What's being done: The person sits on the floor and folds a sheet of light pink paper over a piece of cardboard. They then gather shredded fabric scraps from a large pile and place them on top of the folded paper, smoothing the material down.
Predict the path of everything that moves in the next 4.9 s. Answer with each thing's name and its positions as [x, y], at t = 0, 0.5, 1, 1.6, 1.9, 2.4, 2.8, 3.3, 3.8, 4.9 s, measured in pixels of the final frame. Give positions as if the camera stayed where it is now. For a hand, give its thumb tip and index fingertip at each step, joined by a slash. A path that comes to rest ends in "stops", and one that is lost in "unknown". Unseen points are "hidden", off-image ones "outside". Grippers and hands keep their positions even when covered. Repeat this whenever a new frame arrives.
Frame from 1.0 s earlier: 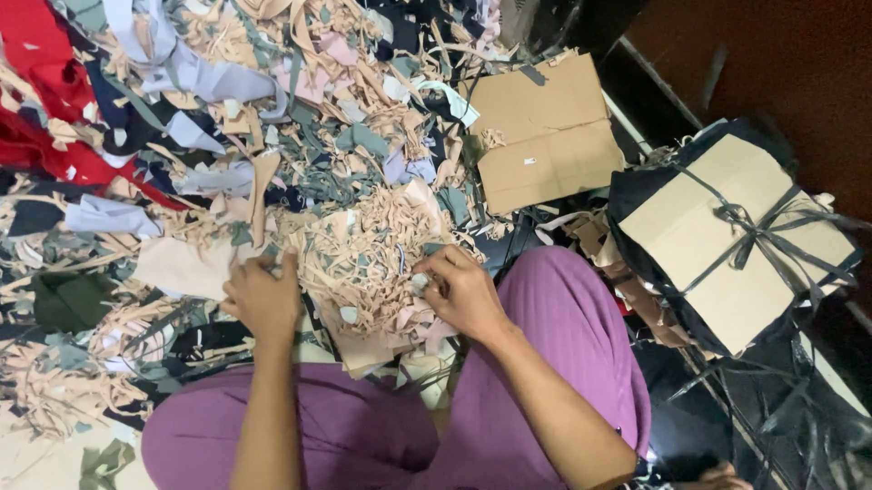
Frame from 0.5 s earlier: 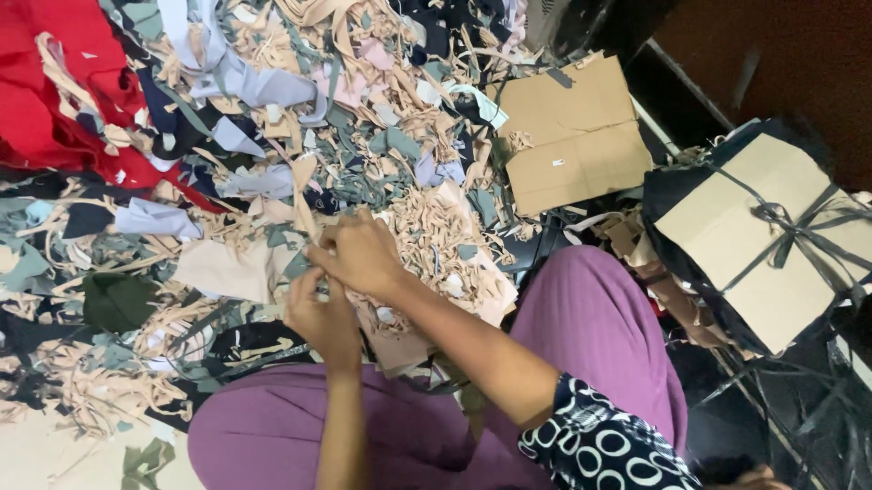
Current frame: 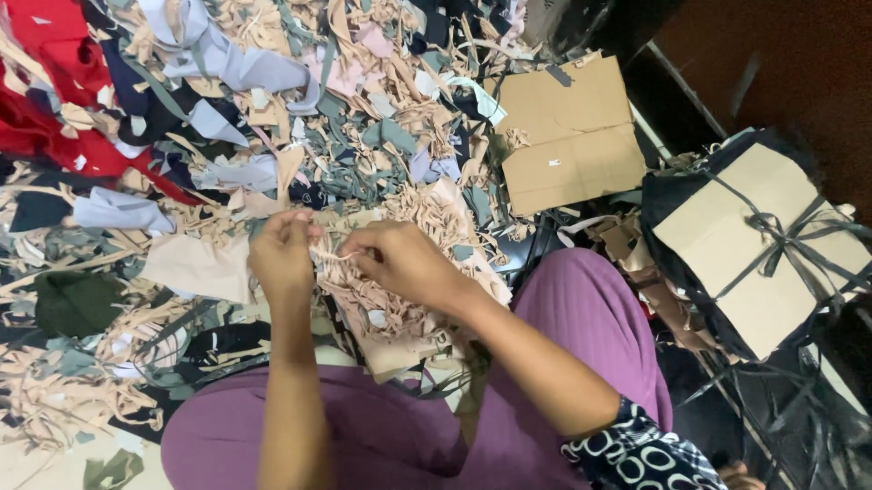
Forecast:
left hand: [305, 221]/[314, 216] [392, 284]/[371, 253] [405, 323]/[396, 319] [430, 339]/[419, 319] [448, 348]/[423, 317] [458, 350]/[439, 338] [469, 359]/[436, 337] [469, 360]/[429, 331] [438, 342]/[428, 329] [424, 336]/[407, 302]
right hand: [353, 262]/[345, 261] [434, 256]/[421, 240] [437, 293]/[437, 287] [451, 314]/[450, 307] [463, 309]/[457, 300] [455, 340]/[464, 339] [454, 338]/[460, 330] [449, 326]/[447, 322] [462, 322]/[464, 309] [447, 292]/[431, 277]

